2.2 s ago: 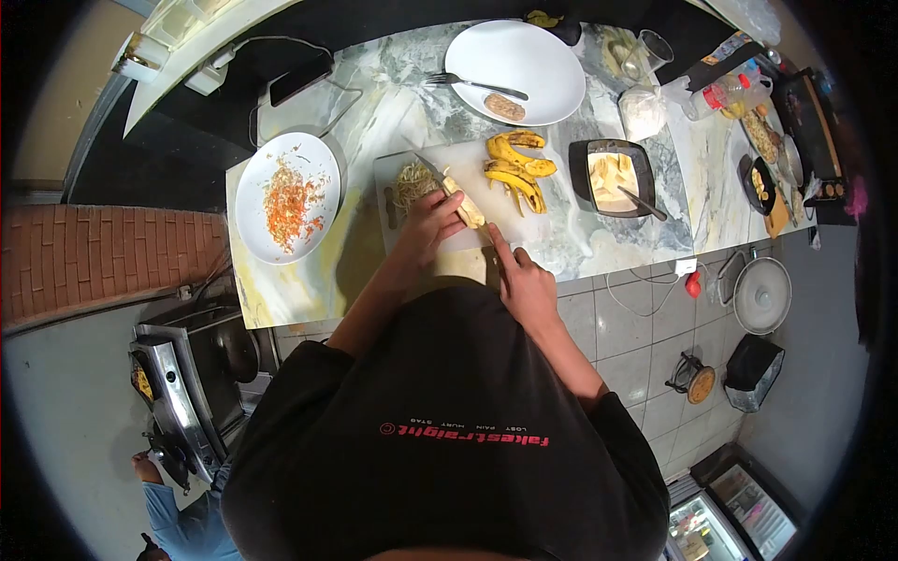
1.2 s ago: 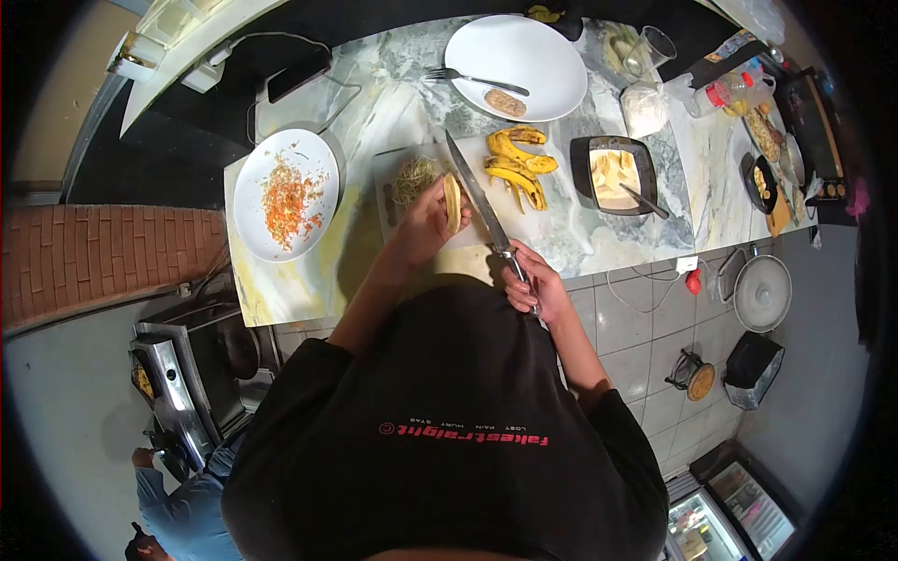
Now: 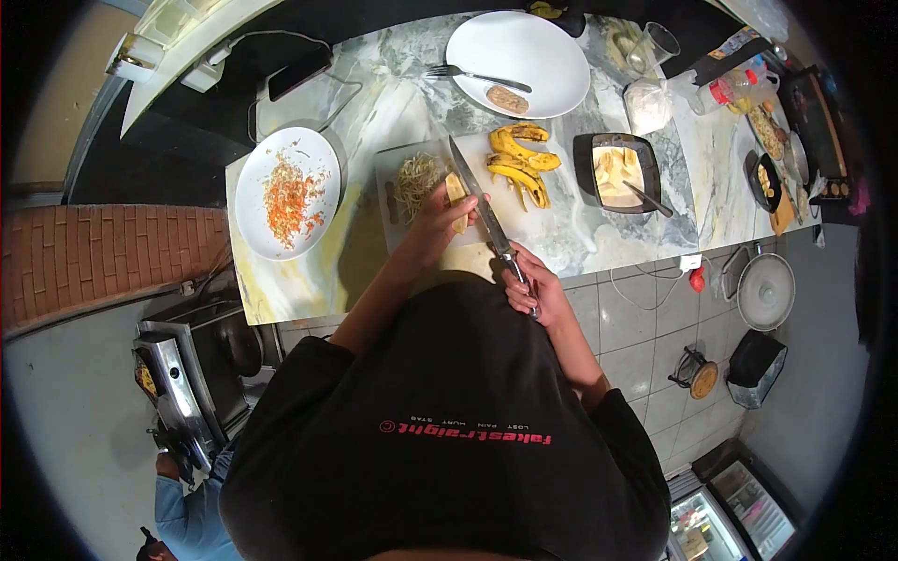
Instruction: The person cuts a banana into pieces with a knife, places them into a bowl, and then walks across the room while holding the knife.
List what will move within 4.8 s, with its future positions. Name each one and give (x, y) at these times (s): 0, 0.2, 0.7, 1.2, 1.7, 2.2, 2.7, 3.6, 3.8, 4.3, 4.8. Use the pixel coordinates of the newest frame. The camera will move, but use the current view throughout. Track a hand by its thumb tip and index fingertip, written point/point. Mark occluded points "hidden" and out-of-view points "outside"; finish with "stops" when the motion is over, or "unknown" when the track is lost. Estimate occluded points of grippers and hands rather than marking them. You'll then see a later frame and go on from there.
large kitchen knife: (491, 223) (490, 222) (490, 222) (496, 223) (533, 219) (532, 232) (512, 261) (519, 231) (514, 229) stops
peeled banana: (456, 199) (454, 200) (455, 200) (452, 200) (474, 215) (469, 196) (455, 173) (472, 184) stops
peeled banana half: hidden hidden hidden (476, 211) (492, 218) (475, 227) stops
left hand: (472, 201)/(478, 187) (474, 201)/(474, 190) (469, 200)/(471, 190) (469, 202)/(471, 191) (484, 231)/(482, 206) (464, 201)/(472, 174) (450, 183)/(450, 166) (466, 194)/(466, 175) stops
right hand: (523, 255)/(501, 245) (522, 254)/(500, 245) (517, 255)/(498, 246) (519, 255)/(502, 244) (549, 248)/(535, 237) (556, 283)/(553, 269) (549, 303)/(546, 286) (543, 287)/(544, 266) (537, 282)/(539, 261) (534, 279)/(536, 259) (530, 287)/(531, 259)

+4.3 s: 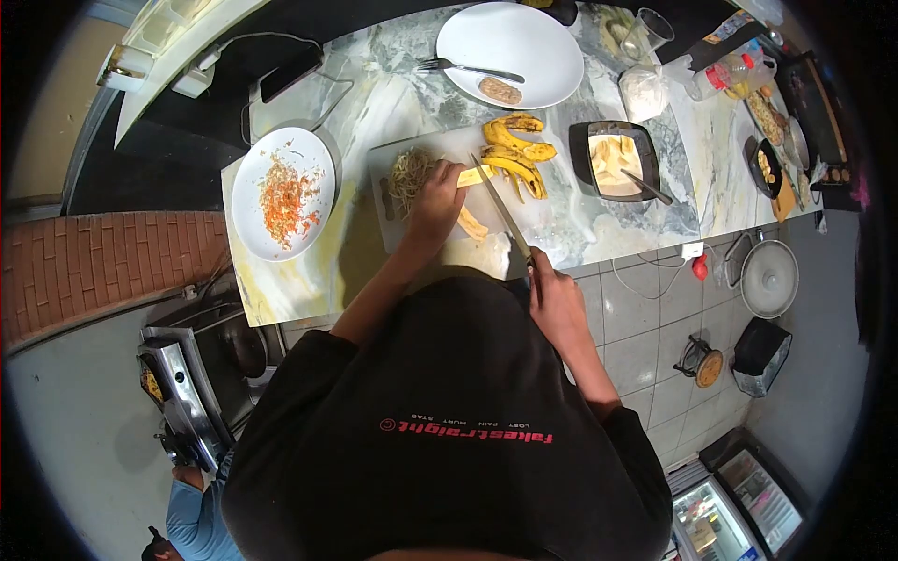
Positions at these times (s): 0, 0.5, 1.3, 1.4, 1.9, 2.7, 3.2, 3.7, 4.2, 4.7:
large kitchen knife: (508, 219) (504, 222) (511, 223) (506, 220) (497, 208) (491, 203) (489, 204) (541, 203) (661, 233) (536, 243)
peeled banana: (467, 177) (467, 177) (465, 160) (463, 158) (459, 160) (460, 159) (460, 159) (470, 166) stops
left hand: (464, 187)/(464, 170) (465, 188)/(464, 171) (468, 171)/(467, 145) (461, 173)/(459, 144) (447, 180)/(444, 153) (459, 171)/(456, 142) (455, 168)/(452, 138) (463, 168)/(466, 132) (616, 176)/(633, 142) (474, 187)/(463, 139)
right hand: (532, 272)/(534, 251) (529, 280)/(529, 251) (537, 281)/(538, 258) (532, 279)/(533, 257) (519, 263)/(521, 239) (513, 255)/(514, 228) (513, 266)/(513, 230) (561, 264)/(562, 244) (653, 282)/(655, 269) (562, 291)/(562, 276)

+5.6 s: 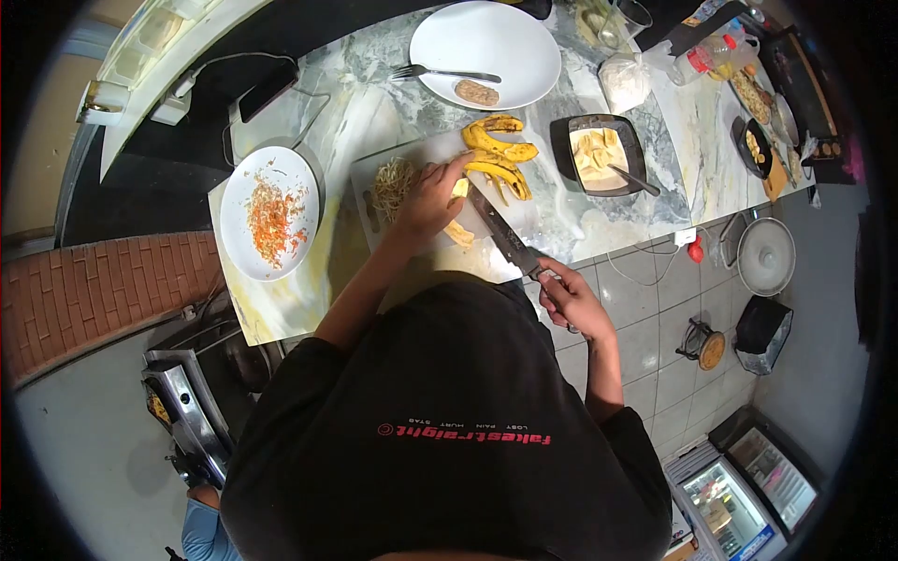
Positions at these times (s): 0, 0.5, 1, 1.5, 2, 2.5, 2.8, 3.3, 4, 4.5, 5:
large kitchen knife: (514, 247) (546, 253) (616, 267) (509, 250) (512, 253) (583, 266) (622, 262) (621, 254) (525, 240) (508, 244) (502, 238)
peeled banana: (460, 187) (457, 191) (445, 188) (445, 188) (448, 190) (460, 174) (567, 146) hidden hidden hidden hidden
peeled banana half: (457, 233) (457, 233) (457, 233) (457, 233) (457, 233) (457, 233) (457, 233) (457, 233) (465, 219) (459, 205) (464, 201)
left hand: (461, 199)/(471, 154) (459, 196)/(468, 159) (589, 143)/(593, 111) (440, 197)/(445, 155) (443, 199)/(464, 157) (464, 184)/(464, 142) (565, 157)/(576, 120) (589, 156)/(609, 126) (459, 233)/(464, 208) (460, 219)/(455, 197) (460, 218)/(453, 198)
right hand: (542, 277)/(530, 266) (574, 288)/(562, 274) (631, 309)/(619, 292) (536, 282)/(527, 270) (538, 285)/(526, 272) (601, 306)/(588, 292) (632, 299)/(622, 284) (630, 299)/(619, 285) (561, 278)/(549, 263) (537, 303)/(537, 280) (537, 291)/(535, 264)

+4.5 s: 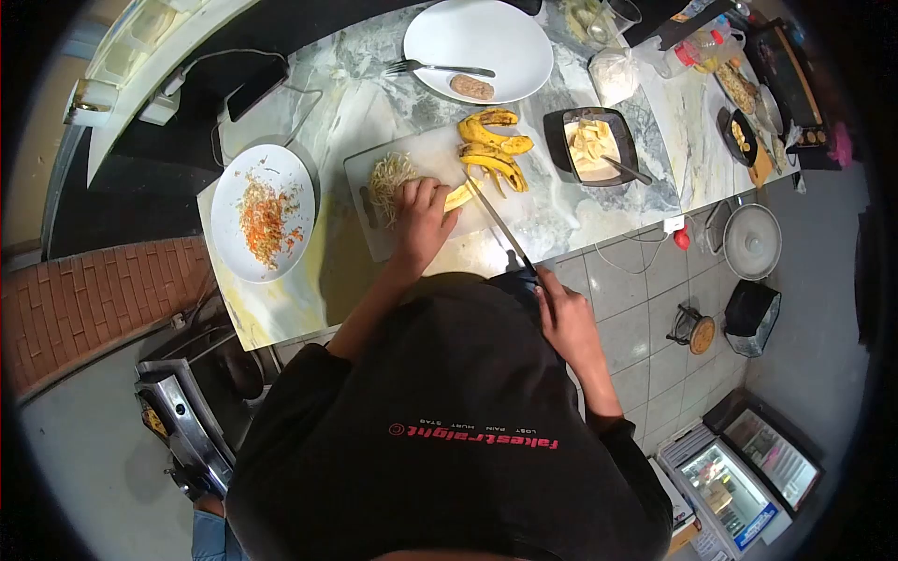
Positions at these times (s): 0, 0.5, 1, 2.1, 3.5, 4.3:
large kitchen knife: (508, 234) (502, 229) (499, 227) (508, 242) (537, 251) (631, 284)
peeled banana half: (456, 198) (461, 194) (456, 195) (469, 199) (474, 201) hidden
left hand: (458, 211)/(453, 190) (458, 211)/(451, 191) (440, 220)/(429, 203) (460, 217)/(449, 205) (461, 213)/(459, 198) (591, 162)/(588, 130)
right hand: (539, 291)/(538, 269) (538, 280)/(535, 254) (537, 273)/(534, 248) (544, 293)/(542, 273) (565, 300)/(560, 283) (638, 327)/(630, 312)

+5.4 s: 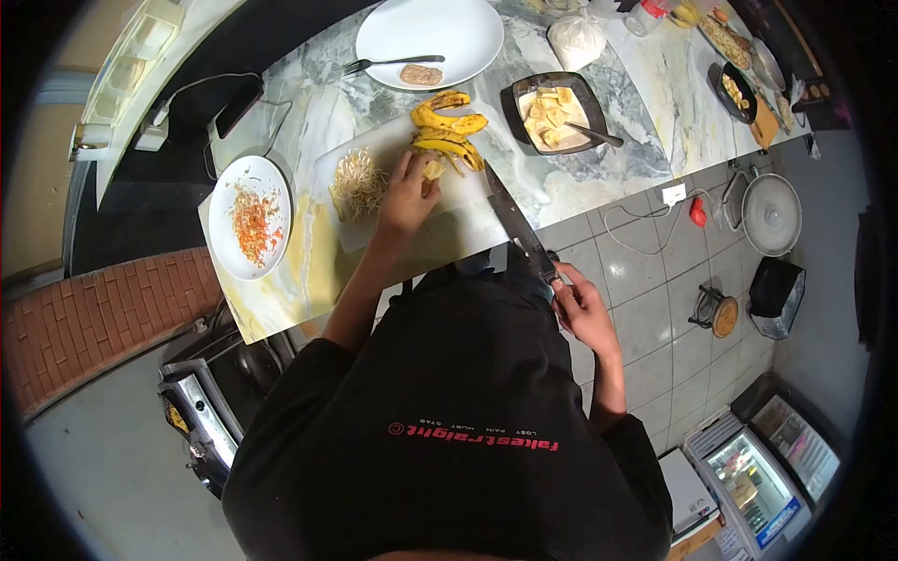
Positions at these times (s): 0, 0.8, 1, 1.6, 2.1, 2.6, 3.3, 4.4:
large kitchen knife: (525, 236) (585, 247) (546, 231) (555, 221) (633, 229) (512, 340) outside outside
peeled banana half: (432, 168) (430, 184) (430, 188) (427, 189) (580, 121) hidden hidden hidden
left hand: (433, 183)/(428, 157) (497, 131)/(487, 100) (429, 172)/(415, 145) (434, 184)/(437, 148) (581, 143)/(594, 106) (489, 413)/(464, 414) (561, 559)/outside outside
right hand: (553, 284)/(547, 269) (602, 294)/(592, 279) (574, 279)/(564, 265) (577, 268)/(567, 253) (646, 272)/(635, 254) (557, 345)/(538, 339) (537, 560)/(536, 554) outside

